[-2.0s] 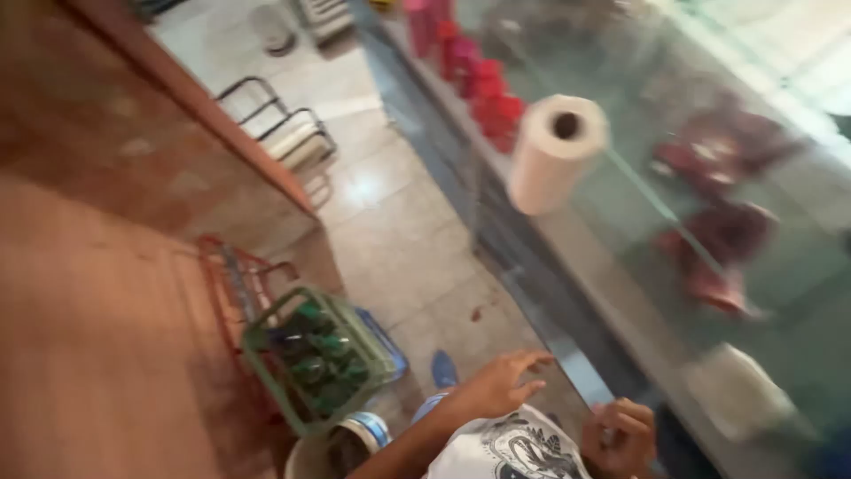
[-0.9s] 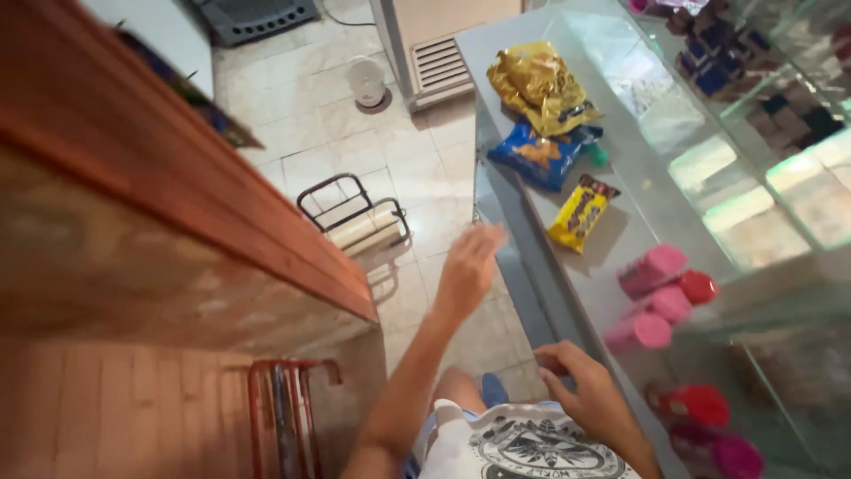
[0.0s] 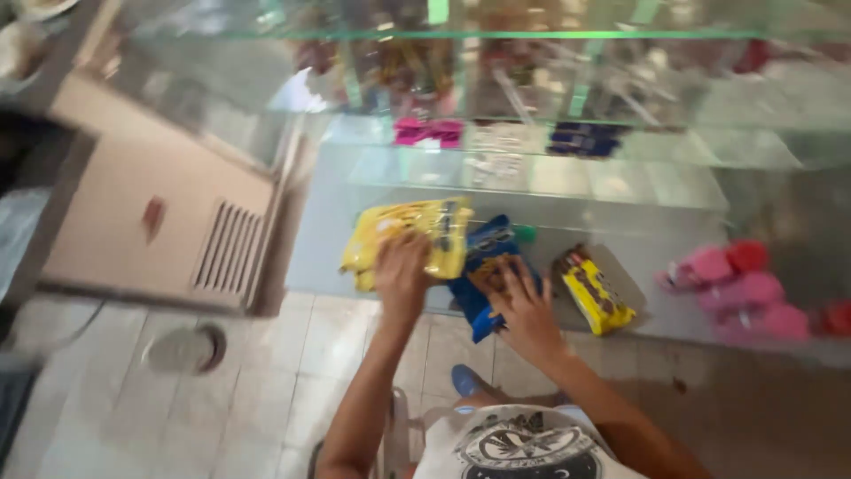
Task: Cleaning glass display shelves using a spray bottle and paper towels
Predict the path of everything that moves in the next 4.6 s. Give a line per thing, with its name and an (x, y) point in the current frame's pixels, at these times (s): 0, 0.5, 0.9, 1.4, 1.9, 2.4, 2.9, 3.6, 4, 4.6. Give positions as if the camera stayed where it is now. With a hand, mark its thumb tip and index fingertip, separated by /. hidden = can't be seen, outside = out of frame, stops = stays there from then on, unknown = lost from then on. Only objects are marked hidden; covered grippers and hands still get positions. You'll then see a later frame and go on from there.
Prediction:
pair of yellow snack bags: (406, 239) (402, 317) outside outside outside outside outside outside outside outside
blue snack bag: (492, 273) (531, 325) (678, 414) outside outside outside outside outside outside outside
left hand: (425, 254)/(429, 238) (348, 319)/(348, 302) (607, 428)/(612, 407) outside outside outside outside outside outside outside
right hand: (498, 327)/(481, 283) (542, 345)/(549, 316) (736, 427)/(716, 409) outside outside outside outside outside outside outside

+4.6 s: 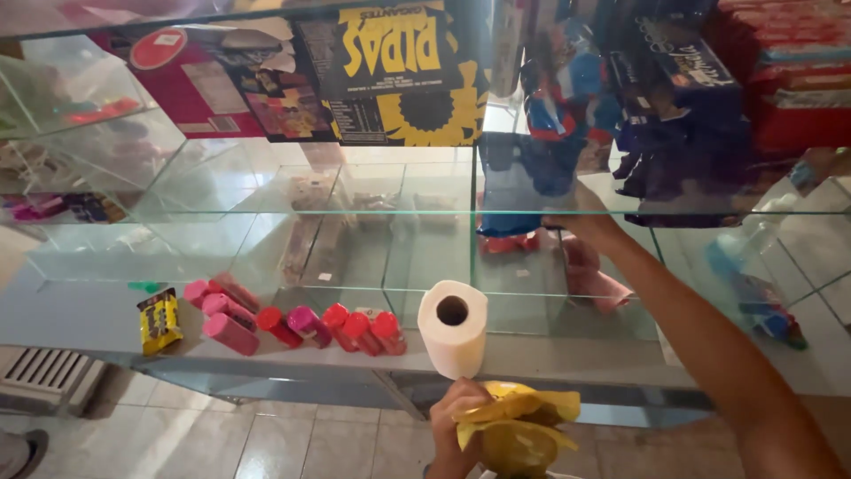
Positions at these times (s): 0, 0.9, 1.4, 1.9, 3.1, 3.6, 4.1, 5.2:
pair of yellow snack bags: (519, 426) (502, 411) (502, 404) (499, 403) (512, 410) (546, 408) (600, 398) (594, 399)
blue snack bag: (528, 184) (527, 148) (519, 141) (519, 137) (521, 142) (508, 161) stops
left hand: (485, 424)/(491, 410) (472, 410)/(481, 404) (473, 415)/(481, 403) (468, 410)/(478, 401) (484, 416)/(492, 407) (513, 389)/(521, 387) (563, 374)/(566, 381) outside/(551, 415)
right hand: (541, 221)/(546, 186) (551, 158)/(562, 144) (589, 126)/(573, 123) (542, 158)/(561, 157) (604, 127)/(583, 113) (554, 195)/(559, 184) (608, 461)/(628, 418) (608, 388)/(610, 372)

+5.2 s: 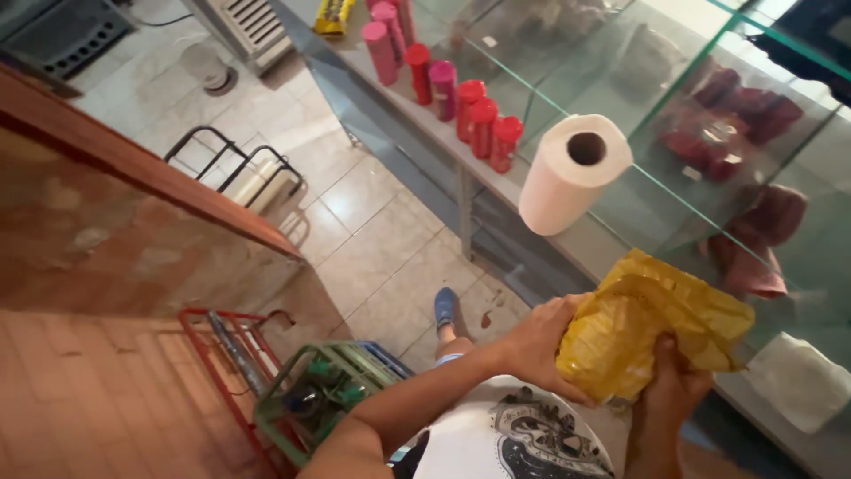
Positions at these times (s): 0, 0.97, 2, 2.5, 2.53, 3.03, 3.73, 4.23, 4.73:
pair of yellow snack bags: (645, 326) (458, 229) outside outside outside hidden hidden outside outside
white paper towel roll: (572, 173) (572, 173) (572, 173) (572, 173) (572, 173) (572, 173) (583, 206) (494, 200) (438, 133)
clear spray bottle with blue cleaner: outside outside outside outside outside outside outside (836, 282) (532, 155)
left hand: (586, 404)/(596, 300) (428, 301)/(447, 229) outside outside outside (544, 261)/(543, 176) (587, 255)/(554, 195) (520, 245)/(487, 196) (440, 192)/(452, 135)
right hand: (665, 335)/(680, 327) (473, 280)/(518, 240) unknown

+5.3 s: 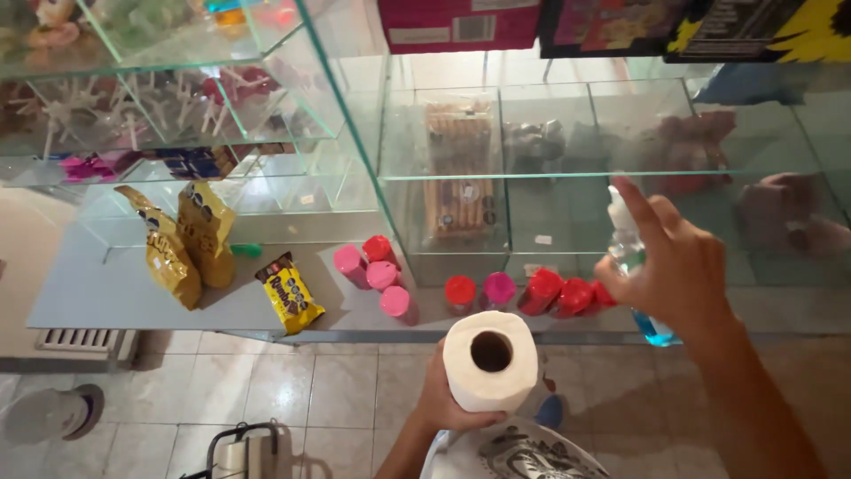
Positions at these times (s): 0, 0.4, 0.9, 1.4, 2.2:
white paper towel roll: (491, 362) (447, 363) (444, 367) (476, 377) (435, 402)
clear spray bottle with blue cleaner: (636, 266) (552, 276) (618, 229) (710, 323) (534, 229)
left hand: (499, 414)/(465, 334) (462, 410)/(426, 335) (457, 415)/(425, 340) (478, 427)/(457, 343) (454, 452)/(436, 385)
right hand: (613, 256)/(615, 185) (550, 259)/(557, 192) (612, 210)/(655, 122) (698, 292)/(776, 223) (564, 182)/(549, 124)

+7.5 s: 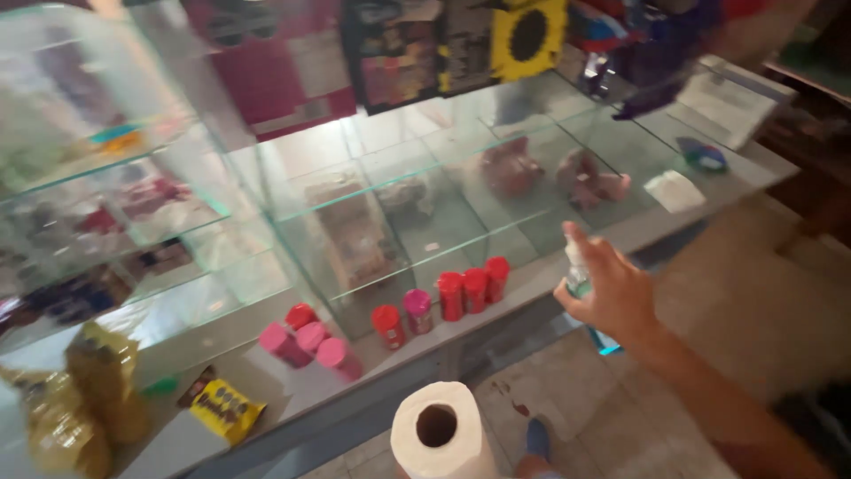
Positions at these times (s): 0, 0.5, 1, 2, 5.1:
clear spray bottle with blue cleaner: (588, 293) (752, 221) (769, 147) hidden hidden
right hand: (565, 279)/(571, 219) (729, 211)/(782, 183) (751, 142)/(793, 116) (593, 328)/(573, 284) (418, 204)/(413, 174)

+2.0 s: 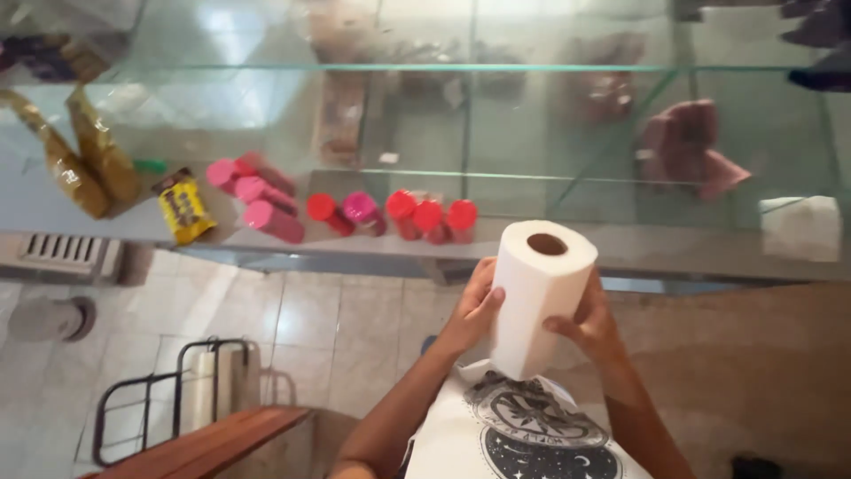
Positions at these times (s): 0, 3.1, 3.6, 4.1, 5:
white paper towel roll: (539, 295) hidden hidden (43, 256) outside
white paper towel sheet: hidden (497, 57) (475, 13) (366, 24) (376, 65)
right hand: (541, 326)/(563, 269) (449, 87)/(467, 42) (450, 44)/(445, 12) (350, 36)/outside (354, 79)/(344, 70)

